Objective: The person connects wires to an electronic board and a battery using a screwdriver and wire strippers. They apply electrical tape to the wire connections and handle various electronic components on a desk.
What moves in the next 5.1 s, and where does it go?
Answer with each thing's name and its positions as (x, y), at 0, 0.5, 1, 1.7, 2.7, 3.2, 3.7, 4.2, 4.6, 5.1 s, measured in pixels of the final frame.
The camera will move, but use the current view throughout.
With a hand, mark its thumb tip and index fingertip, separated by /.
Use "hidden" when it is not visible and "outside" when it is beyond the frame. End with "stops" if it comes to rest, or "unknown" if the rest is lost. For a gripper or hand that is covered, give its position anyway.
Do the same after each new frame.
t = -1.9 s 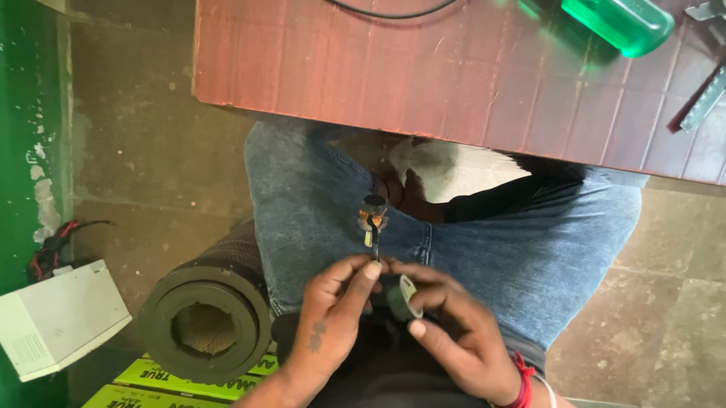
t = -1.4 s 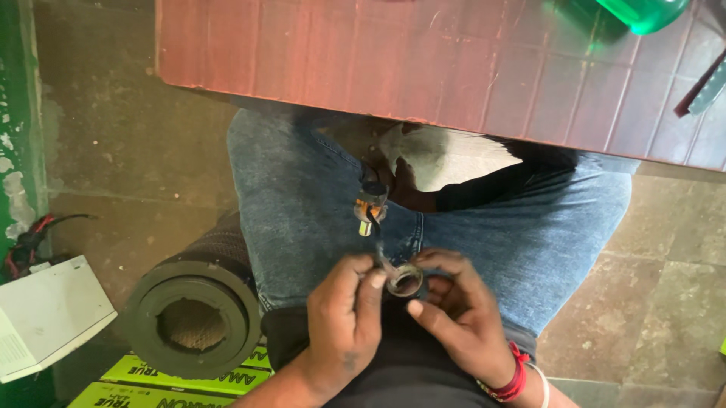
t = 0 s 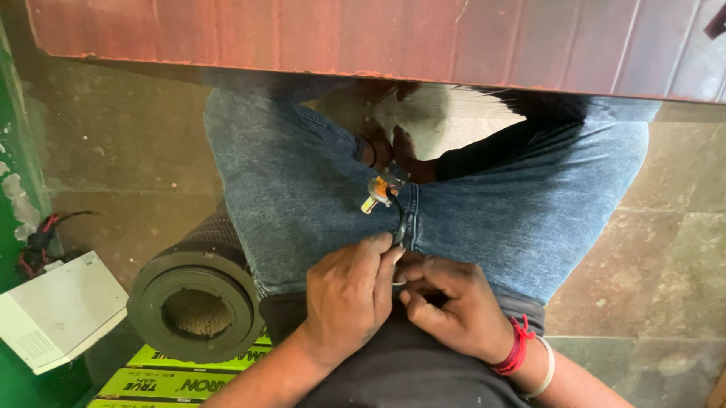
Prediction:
black electrical tape roll: (399, 283) (402, 282) (401, 280) (391, 263) (391, 230) (363, 234) (369, 254) (378, 267) (392, 268) (386, 268)
LED bulb with wires and circuit board: (383, 188) (388, 190) (388, 191) (388, 184) (369, 180) (370, 187) (339, 187) (363, 204) (336, 197) (356, 207)
left hand: (397, 251)/(390, 240) (401, 249)/(392, 240) (399, 248)/(391, 237) (377, 230)/(374, 224) (371, 246)/(381, 250) (356, 266)/(363, 270) (344, 264)/(336, 250) (354, 273)/(346, 258) (342, 259)/(335, 244) (362, 273)/(356, 256)
right hand: (412, 296)/(402, 282) (418, 283)/(403, 276) (417, 283)/(404, 276) (411, 282)/(405, 252) (403, 248)/(401, 242) (373, 263)/(368, 255) (371, 277)/(381, 262) (374, 292)/(383, 272) (394, 294)/(403, 279) (383, 295)/(393, 278)

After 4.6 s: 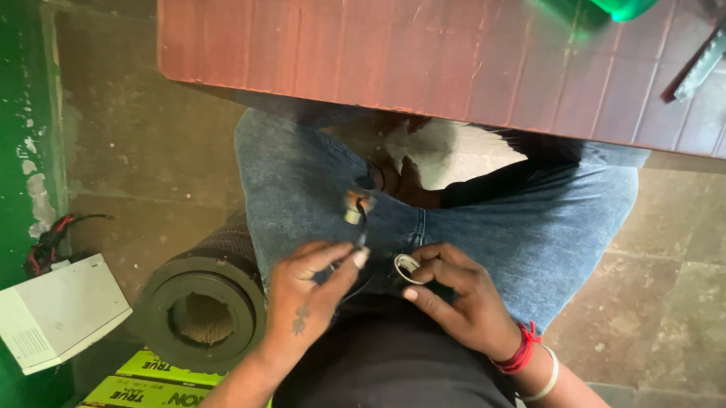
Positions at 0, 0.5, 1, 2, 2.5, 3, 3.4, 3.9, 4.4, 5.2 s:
black electrical tape roll: (406, 271) (400, 271) (406, 269) (374, 259) (376, 238) (372, 243) (368, 249) (374, 249) (354, 229) (370, 247)
LED bulb with wires and circuit board: (357, 205) (375, 214) (380, 215) (386, 230) (383, 207) (381, 194) (370, 201) (377, 222) (366, 253) (393, 260)
left hand: (360, 261)/(354, 248) (379, 274)/(374, 258) (373, 266)/(376, 253) (369, 277)/(353, 260) (357, 235)/(354, 218) (358, 226)/(358, 218) (340, 242)/(340, 232) (355, 265)/(359, 256) (349, 267)/(342, 257) (347, 277)/(352, 253)
right hand: (408, 295)/(416, 282) (398, 296)/(407, 281) (411, 288)/(417, 282) (384, 280)/(379, 274) (390, 259)/(390, 257) (380, 241)/(379, 233) (385, 279)/(384, 260) (399, 284)/(379, 248) (381, 262)/(362, 229) (392, 269)/(388, 259)

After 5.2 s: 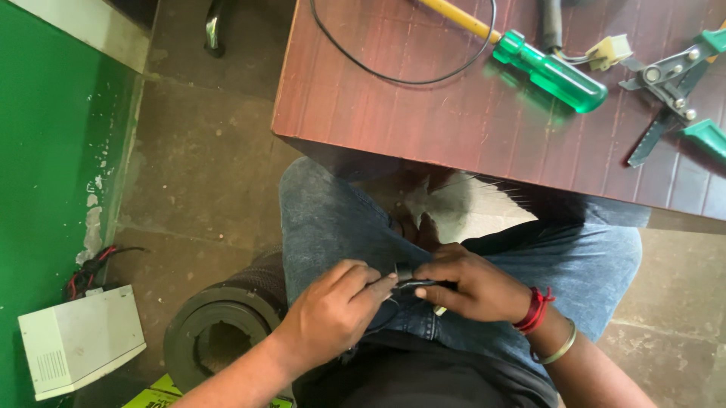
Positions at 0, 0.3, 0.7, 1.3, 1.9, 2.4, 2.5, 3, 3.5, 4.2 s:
black electrical tape roll: (403, 273) (407, 264) (402, 292) (415, 301) (406, 299) (394, 266) (394, 262) (408, 297) (413, 292) (429, 270)
LED bulb with wires and circuit board: (422, 287) (411, 282) (409, 281) (429, 284) (429, 303) (420, 282) (419, 279) (421, 301) (445, 303) (426, 296)
left hand: (382, 296)/(389, 276) (384, 292)/(390, 273) (380, 285)/(389, 268) (394, 301)/(409, 275) (411, 326)/(405, 277) (401, 287)/(396, 272) (399, 282)/(397, 270) (401, 289)/(404, 273) (401, 300)/(409, 273) (410, 306)/(409, 293)
right hand: (419, 295)/(415, 285) (423, 291)/(421, 275) (420, 292)/(414, 271) (429, 292)/(426, 275) (429, 293)/(424, 285) (420, 292)/(419, 282) (420, 295)/(419, 283) (422, 294)/(417, 280) (436, 271)/(430, 265) (442, 300)/(449, 291)

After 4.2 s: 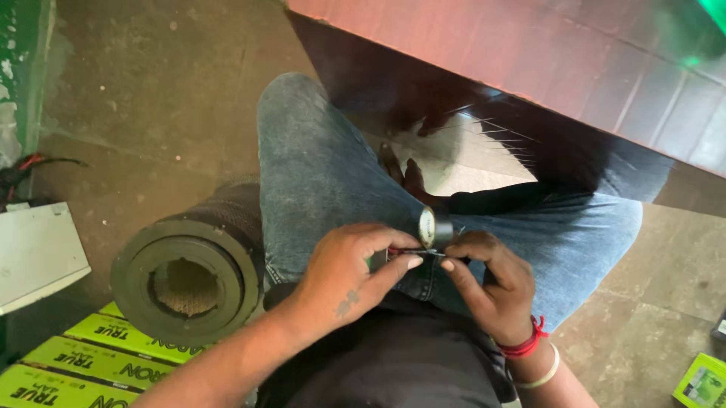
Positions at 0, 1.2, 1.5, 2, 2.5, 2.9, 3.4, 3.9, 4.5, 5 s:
black electrical tape roll: (434, 228) (417, 255) (423, 273) (426, 263) (422, 217) (433, 215) (439, 220) (449, 238) (441, 228) (438, 234)
LED bulb with wires and circuit board: (431, 254) (425, 251) (424, 250) (444, 279) (442, 251) (445, 238) (462, 247) (436, 225) (459, 245) (457, 251)
left hand: (416, 262)/(414, 249) (419, 277)/(426, 234) (413, 301)/(427, 222) (414, 284)/(432, 236) (428, 242)/(422, 197) (429, 222)/(434, 193) (432, 215)/(433, 199) (426, 229)/(433, 220) (420, 218)/(425, 193) (438, 246)/(441, 204)
right hand: (446, 261)/(455, 252) (440, 248)/(446, 244) (442, 246)/(450, 244) (442, 251)/(439, 245) (445, 246)/(447, 236) (451, 240)/(451, 231) (455, 225)/(456, 219) (449, 218)/(447, 211) (449, 212)/(448, 210) (443, 214)/(441, 216)

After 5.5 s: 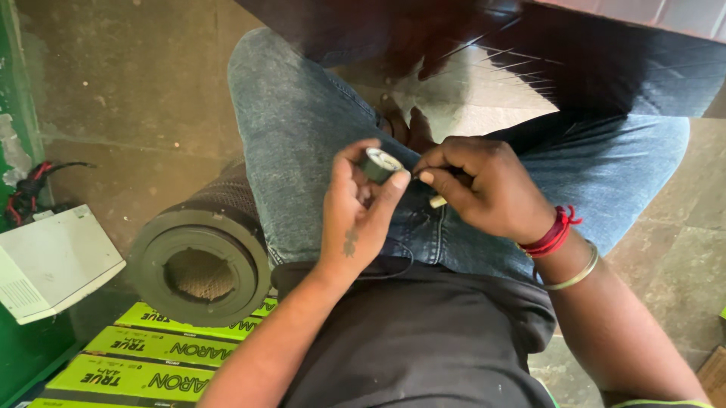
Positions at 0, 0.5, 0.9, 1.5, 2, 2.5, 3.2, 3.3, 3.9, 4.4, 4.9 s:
black electrical tape roll: (381, 165) (421, 193) (424, 186) (430, 201) (437, 211) (428, 212) (401, 162) (398, 171) (425, 207) (428, 176) (432, 144)
LED bulb with wires and circuit board: (438, 201) (437, 194) (401, 182) (467, 214) (480, 222) (476, 232) (429, 188) (426, 189) (462, 208) (458, 209) (473, 212)
left hand: (404, 176)/(375, 141) (404, 171)/(415, 160) (428, 218)/(406, 145) (389, 195)/(404, 177) (405, 212)/(422, 176) (427, 233)/(425, 182) (416, 180)/(402, 174) (416, 180)/(399, 163) (411, 202)/(422, 175) (423, 185)/(427, 162) (417, 170)/(427, 158)
right hand: (426, 176)/(423, 172) (428, 174)/(424, 165) (428, 164)/(423, 158) (443, 180)/(431, 176) (448, 187)/(437, 186) (446, 198)/(434, 195) (448, 193)/(438, 180) (446, 197)/(438, 182) (454, 187)/(446, 176) (448, 177)/(445, 165) (458, 169)/(454, 161)

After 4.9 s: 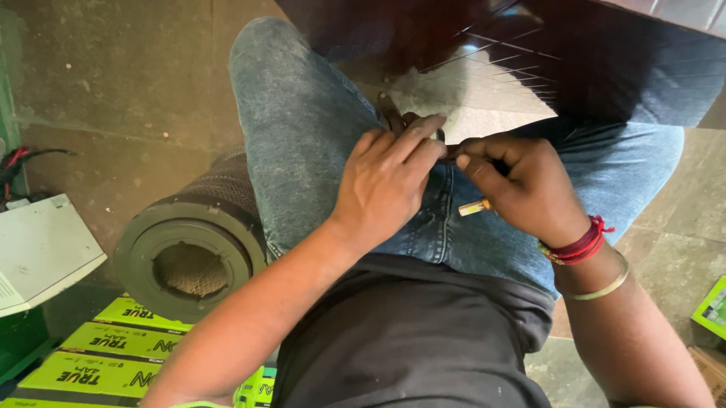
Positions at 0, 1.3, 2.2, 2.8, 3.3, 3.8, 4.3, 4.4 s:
black electrical tape roll: (437, 137) (432, 193) (433, 189) (436, 137) (449, 170) (444, 192) (421, 158) (416, 150)
LED bulb with wires and circuit board: (478, 206) (492, 206) (492, 216) (482, 190) (487, 192) (486, 203) (474, 198) (471, 196)
left hand: (422, 163)/(432, 151) (421, 183)/(442, 168) (450, 203)/(443, 155) (419, 133)/(399, 106) (420, 181)/(443, 133) (448, 199)/(451, 154) (432, 148)/(427, 108) (429, 147)/(428, 112)
right hand: (462, 162)/(459, 154) (474, 166)/(466, 168) (469, 167)/(456, 172) (473, 163)/(469, 154) (482, 153)/(479, 149) (476, 156)/(469, 158) (465, 171)/(462, 163) (463, 174)/(463, 163)

